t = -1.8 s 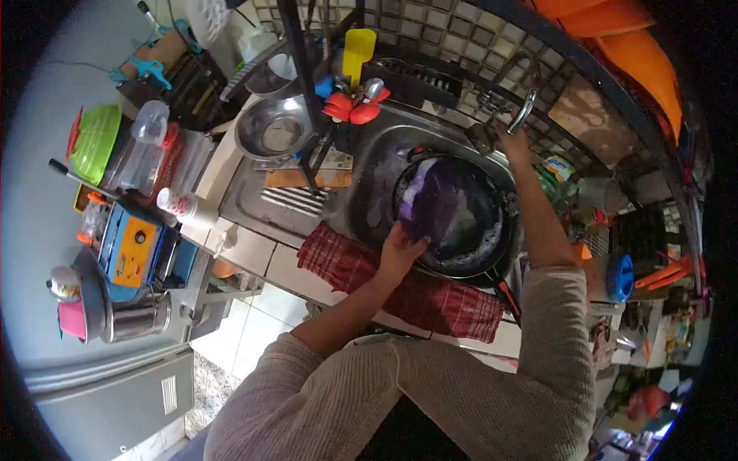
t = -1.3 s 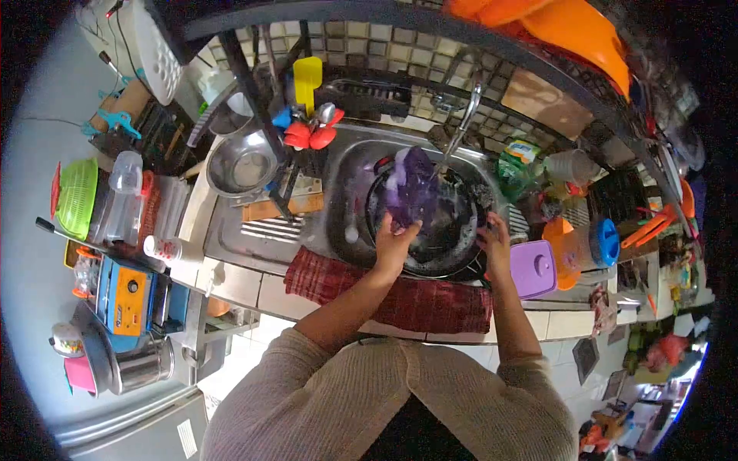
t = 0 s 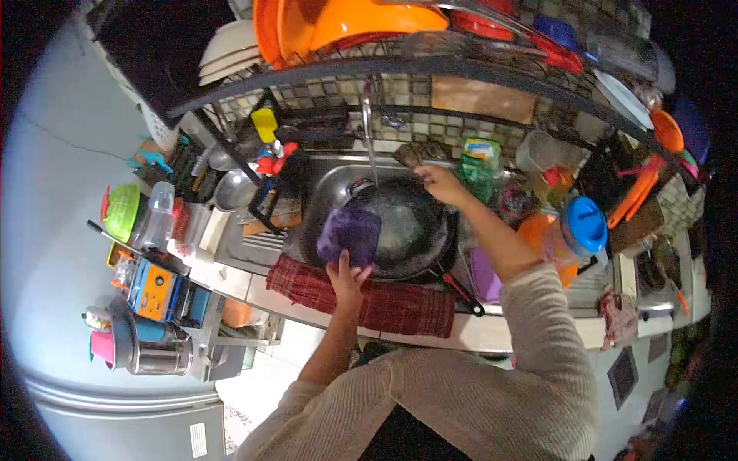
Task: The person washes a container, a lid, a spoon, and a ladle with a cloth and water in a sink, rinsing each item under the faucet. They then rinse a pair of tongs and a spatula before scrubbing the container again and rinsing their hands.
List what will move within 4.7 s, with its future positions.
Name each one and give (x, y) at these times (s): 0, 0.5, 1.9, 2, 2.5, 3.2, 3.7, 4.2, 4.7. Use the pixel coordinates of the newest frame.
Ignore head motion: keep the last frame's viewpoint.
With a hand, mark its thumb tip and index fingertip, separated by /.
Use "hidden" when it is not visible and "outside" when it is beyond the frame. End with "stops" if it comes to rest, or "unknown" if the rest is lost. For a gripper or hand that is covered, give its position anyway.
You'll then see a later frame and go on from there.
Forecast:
translucent dark purple container: (348, 236) (348, 246) (347, 245) (349, 245) (350, 251) (347, 245) (354, 219) (351, 217) (365, 237)
pink sponge cloth: (515, 202) hidden (512, 191) (506, 197) (378, 230) (359, 217) (355, 229) (367, 208) (359, 265)
left hand: (343, 256)/(336, 254) (351, 275)/(338, 264) (347, 276)/(333, 264) (348, 276)/(332, 265) (340, 274)/(336, 262) (355, 273)/(332, 255) (366, 253)/(336, 238) (358, 243)/(337, 229) (340, 257)/(331, 255)
right hand: (426, 181)/(418, 173) (396, 119)/(396, 110) (526, 188)/(522, 185) (525, 186)/(513, 183) (371, 210)/(370, 213) (356, 199)/(354, 203) (356, 240)/(349, 222) (365, 221)/(362, 203) (354, 271)/(350, 264)

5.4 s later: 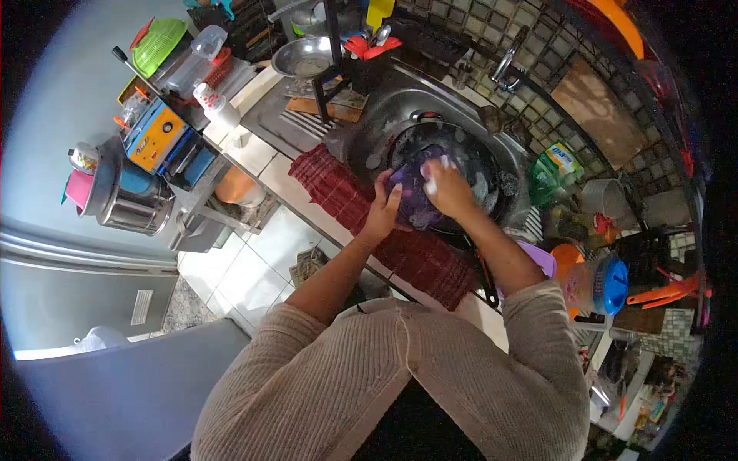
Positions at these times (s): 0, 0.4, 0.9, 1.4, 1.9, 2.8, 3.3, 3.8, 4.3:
translucent dark purple container: (417, 190) (431, 185) (423, 195) (432, 193) (433, 201) (422, 202) (439, 169) (426, 163) (412, 178)
pink sponge cloth: (431, 172) (415, 210) (441, 183) (413, 226) (409, 191) (451, 189) (451, 195) (447, 203) (475, 187)
left hand: (394, 185)/(387, 171) (395, 188)/(392, 175) (395, 193)/(395, 177) (396, 190)/(398, 176) (401, 190)/(399, 179) (405, 196)/(409, 180) (401, 181)/(407, 136) (394, 164)/(395, 134) (379, 151)/(399, 157)
right hand: (427, 183)/(427, 169) (416, 211)/(409, 209) (432, 195)/(435, 181) (415, 228)/(412, 222) (415, 198)/(420, 200) (440, 196)/(445, 186) (463, 185)/(457, 176) (489, 167)/(468, 152) (467, 169)/(464, 183)

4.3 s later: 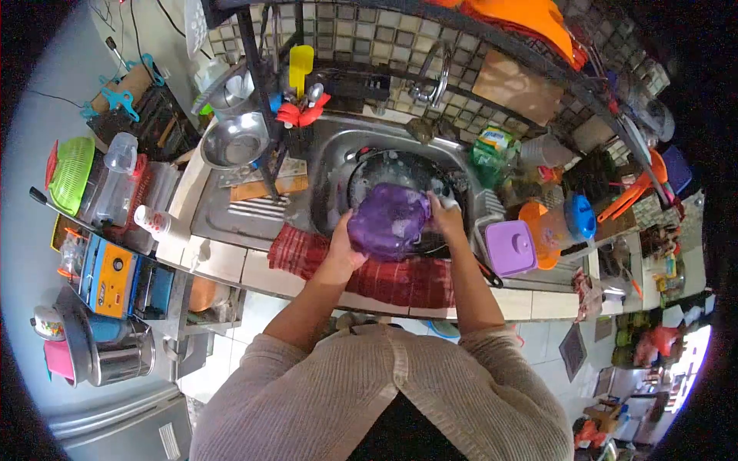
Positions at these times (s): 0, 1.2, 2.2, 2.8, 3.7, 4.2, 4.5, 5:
translucent dark purple container: (389, 221) (401, 222) (389, 212) (431, 221) (260, 235) (256, 227) stops
pink sponge cloth: (444, 203) (370, 231) hidden hidden (404, 216) (465, 248) (489, 261) (439, 238)
white spoon with pink handle: (333, 208) (333, 208) (333, 208) (333, 208) (333, 208) (335, 195) (337, 186) (339, 168)
left hand: (351, 211)/(371, 209) (352, 220)/(371, 213) (332, 197)/(343, 200) (313, 285)/(294, 279) (239, 247)/(228, 235) (331, 206)/(327, 203) (340, 200)/(335, 188) (338, 192)/(335, 184)
right hand: (432, 192)/(432, 204) (372, 230)/(371, 212) (429, 190)/(433, 181) (470, 217)/(463, 208) (387, 217)/(393, 213) (468, 233)/(475, 228) (495, 250)/(495, 248) (441, 223)/(442, 218)

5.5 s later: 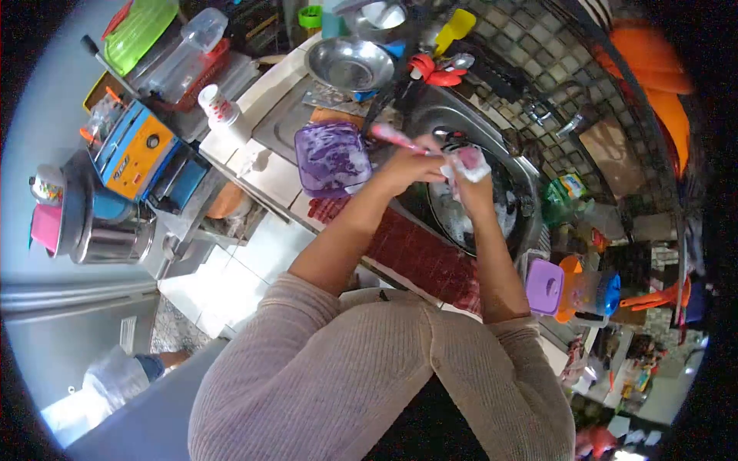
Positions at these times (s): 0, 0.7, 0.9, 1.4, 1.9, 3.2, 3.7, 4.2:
pink sponge cloth: (467, 163) (504, 217) (525, 243) (530, 283) (521, 250) (487, 218) (498, 230) (471, 225)
white spoon with pink handle: (406, 142) (456, 224) (492, 219) (508, 253) (505, 211) (355, 168) stops
green plastic ladle: hidden hidden hidden hidden (457, 155) (482, 192) (457, 229) (427, 225)
left hand: (444, 162)/(443, 156) (478, 220)/(481, 225) (433, 160)/(431, 162) (410, 196)/(414, 182) (438, 180)/(429, 174) (463, 218)/(460, 202) (473, 222)/(467, 211) (437, 228)/(439, 218)
right hand: (455, 162)/(457, 153) (494, 220)/(495, 212) (511, 239)/(512, 236) (524, 275)/(522, 278) (513, 243)/(509, 248) (488, 213)/(474, 210) (489, 233)/(496, 219) (471, 227)/(474, 214)

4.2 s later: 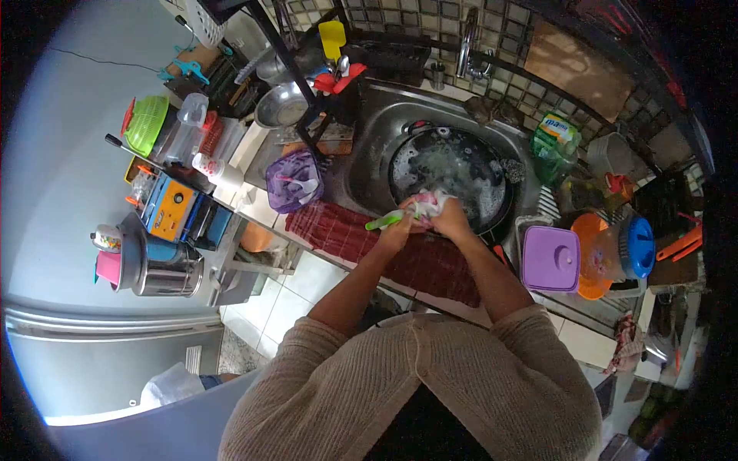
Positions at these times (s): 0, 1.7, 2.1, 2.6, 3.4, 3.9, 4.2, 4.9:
light purple square lid: (550, 258) (550, 258) (552, 255) (525, 231) (400, 207) (393, 207) (399, 210) (402, 208)
pink sponge cloth: (427, 205) (559, 242) (557, 286) (559, 259) (549, 216) (487, 175) (438, 182) (386, 210)
green plastic ladle: (392, 218) (277, 177) (283, 181) (274, 182) stops
clear plastic lid with teal strip: (522, 234) (522, 234) (522, 234) (522, 225) (521, 209) (456, 181) (449, 175) hidden
left hand: (409, 219)/(412, 209) (292, 191)/(289, 169) (286, 199)/(287, 186) (380, 203)/(394, 206) (377, 223)/(379, 211) (370, 220)/(378, 208) (379, 230)/(385, 211) (380, 233)/(392, 221)
right hand: (425, 208)/(428, 194) (543, 247)/(549, 237) (550, 289)/(551, 278) (542, 258)/(546, 248) (544, 222)/(553, 222) (475, 183)/(484, 179) (426, 191)/(432, 169) (373, 217)/(385, 210)

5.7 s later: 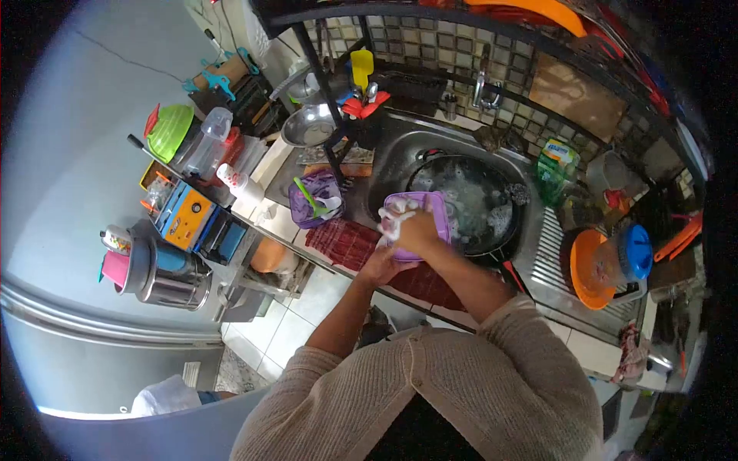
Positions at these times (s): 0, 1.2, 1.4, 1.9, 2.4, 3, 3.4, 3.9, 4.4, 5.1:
light purple square lid: (417, 224) (414, 230) (414, 232) (339, 207) (313, 202) stops
pink sponge cloth: (394, 220) (429, 218) (443, 205) (458, 202) (462, 195) (462, 220) (453, 218) (452, 209) (477, 202) (490, 190)
clear plastic lid with teal strip: hidden hidden hidden hidden hidden (443, 224) (440, 222) (438, 220) (441, 218) (417, 196)
left hand: (398, 243)/(408, 235) (401, 241)/(411, 234) (401, 249)/(408, 235) (319, 232)/(316, 219) (306, 225)/(289, 216) (432, 235)/(426, 222) (441, 247)/(436, 243) (439, 245)/(435, 240) (438, 243)/(434, 240) (411, 218)/(412, 209)
right hand: (386, 226)/(390, 210) (422, 217)/(429, 206) (432, 202)/(439, 197) (456, 209)/(466, 208) (456, 201)/(459, 204) (446, 219)/(445, 221) (436, 209)/(443, 214) (465, 184)/(453, 195) (463, 190)/(467, 195) (502, 177)/(493, 180)

